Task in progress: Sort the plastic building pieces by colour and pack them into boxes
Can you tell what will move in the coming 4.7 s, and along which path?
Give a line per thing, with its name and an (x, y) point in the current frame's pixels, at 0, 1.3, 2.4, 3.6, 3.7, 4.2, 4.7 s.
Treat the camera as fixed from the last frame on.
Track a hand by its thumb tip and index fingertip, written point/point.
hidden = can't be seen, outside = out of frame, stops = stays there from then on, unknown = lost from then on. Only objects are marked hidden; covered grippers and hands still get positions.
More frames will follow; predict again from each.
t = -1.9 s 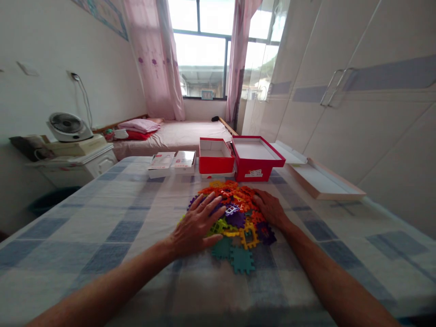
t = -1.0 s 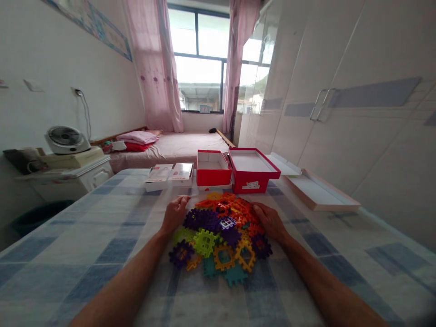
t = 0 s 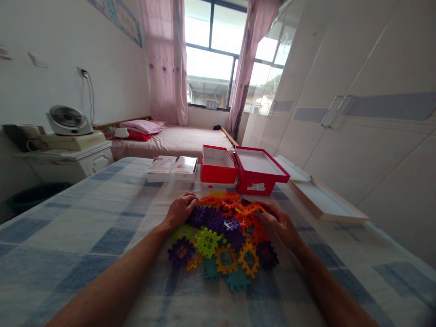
first bunch of orange building pieces: (252, 209) (248, 210) (297, 204) (300, 215) stops
orange frame building piece: hidden hidden (262, 227) hidden hidden (255, 217) (283, 203)
right hand: (263, 212)/(256, 203) (246, 213)/(244, 205) (298, 200)/(302, 198) (245, 231)/(240, 213) (243, 230)/(238, 211) (255, 221)/(248, 210) (282, 206)/(286, 196)

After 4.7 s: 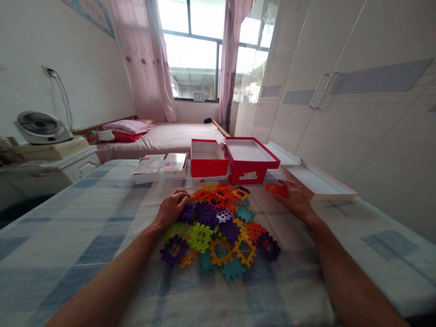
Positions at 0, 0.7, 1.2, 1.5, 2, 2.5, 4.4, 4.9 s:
orange square building piece: (255, 232) (257, 228) (257, 207) (254, 213) (280, 209) (303, 205) stops
second bunch of orange building pieces: hidden hidden (216, 195) (216, 195) (216, 195) (210, 195) hidden (281, 198)
yellow window building piece: hidden (249, 224) (246, 208) (243, 225) stops
right hand: (275, 192)/(277, 181) (255, 225)/(253, 225) (255, 200)/(250, 204) (251, 204)/(245, 207) (277, 182)/(277, 179) (215, 200)/(220, 194) unknown

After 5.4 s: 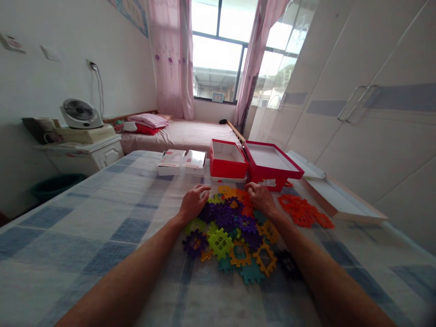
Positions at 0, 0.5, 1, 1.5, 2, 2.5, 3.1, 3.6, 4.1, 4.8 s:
orange building piece: hidden hidden (245, 198) (245, 198) (243, 207) (244, 208) (248, 199) (278, 193) (291, 204) hidden
orange building piece: hidden hidden hidden hidden hidden hidden (244, 214) (244, 214) (244, 211) (251, 199)
lime green window building piece: (220, 243) (221, 244) (226, 273) stops
left hand: (209, 192)/(214, 190) (241, 206)/(243, 200) (210, 199)/(212, 199) (205, 196)/(207, 192) (204, 196)/(207, 193) (204, 197)/(208, 195) stops
right hand: (249, 188)/(244, 188) (246, 199)/(242, 190) (259, 189)/(252, 190) (252, 204)/(251, 198) (244, 206)/(245, 206) (242, 216)/(245, 209) (249, 200)/(250, 199) (276, 194)/(274, 190) (245, 217)/(244, 208) (257, 194)/(253, 196)

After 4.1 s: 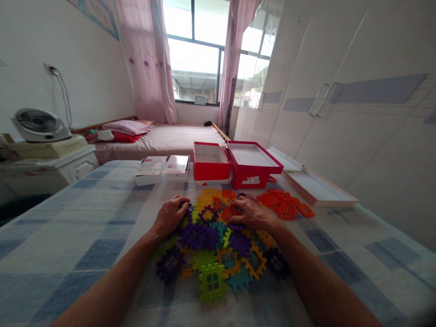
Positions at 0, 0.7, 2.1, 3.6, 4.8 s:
orange building piece: (230, 213) (236, 199) hidden hidden hidden
orange building piece: (217, 203) (217, 203) (217, 203) (215, 200) (219, 191)
right hand: (230, 219)/(230, 208) (242, 193)/(238, 196) unknown

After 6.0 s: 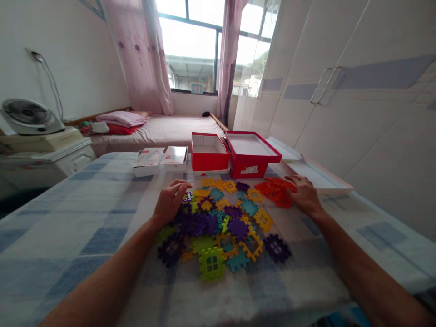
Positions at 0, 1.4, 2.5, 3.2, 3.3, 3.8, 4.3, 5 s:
bunch of yellow building pieces: (208, 193) (208, 193) (206, 200) (210, 196) (210, 197) (217, 185) (207, 180) (223, 184)
left hand: (186, 185)/(193, 188) (191, 193)/(194, 196) stops
right hand: (286, 186)/(284, 178) (212, 199)/(206, 193) (206, 207)/(202, 199) (216, 193)/(212, 189) (214, 199)/(209, 193) (217, 182)/(216, 183) (207, 181)/(207, 176) (226, 183)/(228, 180)

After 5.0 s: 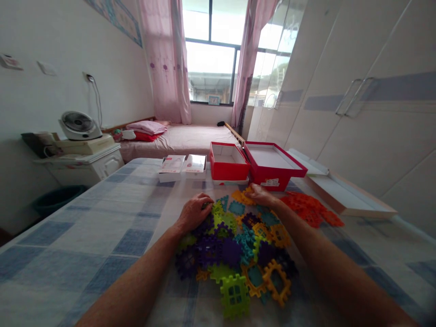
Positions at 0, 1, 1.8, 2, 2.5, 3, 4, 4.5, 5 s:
bunch of yellow building pieces: (243, 195) (238, 197) (341, 222) (386, 241) (395, 249) stops
yellow frame building piece: (277, 210) (277, 210) (277, 210) (277, 210) (277, 210) (271, 206) (285, 230) (274, 231) (270, 231)
yellow window building piece: (280, 235) (280, 235) (280, 235) (280, 235) (280, 235) (280, 235) (281, 239) (275, 236) (269, 234)
right hand: (245, 195)/(247, 192) (233, 198)/(237, 195) (337, 215)/(334, 209) (382, 233)/(381, 231) (336, 220)/(328, 213) (278, 211)/(271, 209) (282, 238)/(275, 227) (278, 229)/(271, 229) (270, 227)/(262, 225)

